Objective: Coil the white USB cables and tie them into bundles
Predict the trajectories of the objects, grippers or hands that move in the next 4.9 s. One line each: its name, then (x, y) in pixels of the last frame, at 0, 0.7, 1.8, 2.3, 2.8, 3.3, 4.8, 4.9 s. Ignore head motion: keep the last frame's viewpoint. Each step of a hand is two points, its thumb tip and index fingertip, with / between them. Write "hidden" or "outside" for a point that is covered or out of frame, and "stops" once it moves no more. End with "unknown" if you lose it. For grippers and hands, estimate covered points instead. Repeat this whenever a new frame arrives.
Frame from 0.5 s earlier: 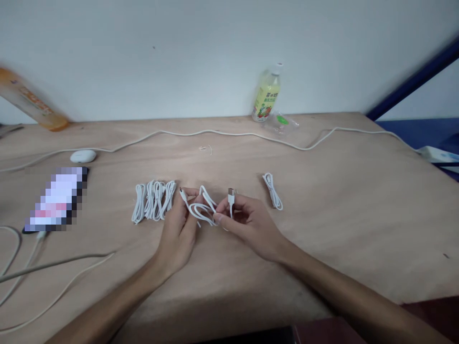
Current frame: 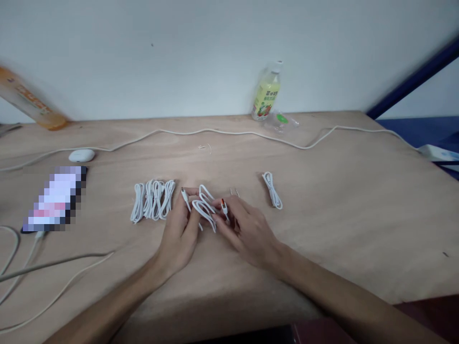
white USB cable: (204, 208) (204, 206) (211, 202) (220, 207) (217, 200) (219, 204) (223, 207) (225, 206)
left hand: (203, 200)/(206, 202) (199, 192)/(194, 194) (189, 195)/(215, 179) (214, 196)/(226, 194) (211, 207)/(220, 194) (217, 199)/(221, 199) (221, 221)/(219, 208) (218, 216)/(219, 204)
right hand: (215, 214)/(211, 212) (222, 206)/(220, 209) (231, 196)/(220, 194) (213, 209)/(216, 210) (222, 197)/(219, 207) (227, 191)/(228, 206) (230, 194)/(226, 206) (231, 193)/(227, 205)

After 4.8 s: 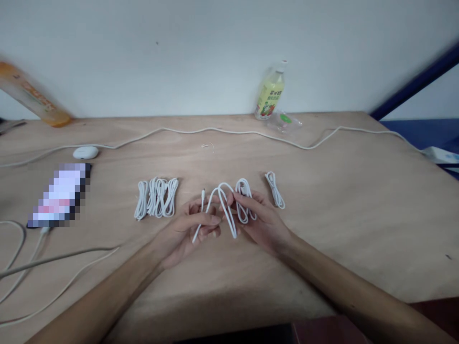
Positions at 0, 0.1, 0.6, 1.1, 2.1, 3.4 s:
white USB cable: (227, 205) (229, 205) (225, 205) (221, 205) (219, 205) (218, 199)
left hand: (225, 219)/(222, 207) (222, 214)/(222, 202) (213, 206)/(222, 205) (221, 198)/(228, 178) (219, 189)/(234, 186) (208, 188)/(216, 170)
right hand: (234, 192)/(230, 205) (235, 191)/(231, 204) (231, 195)/(226, 207) (227, 197)/(217, 209) (224, 195)/(214, 202) (235, 179)/(229, 188)

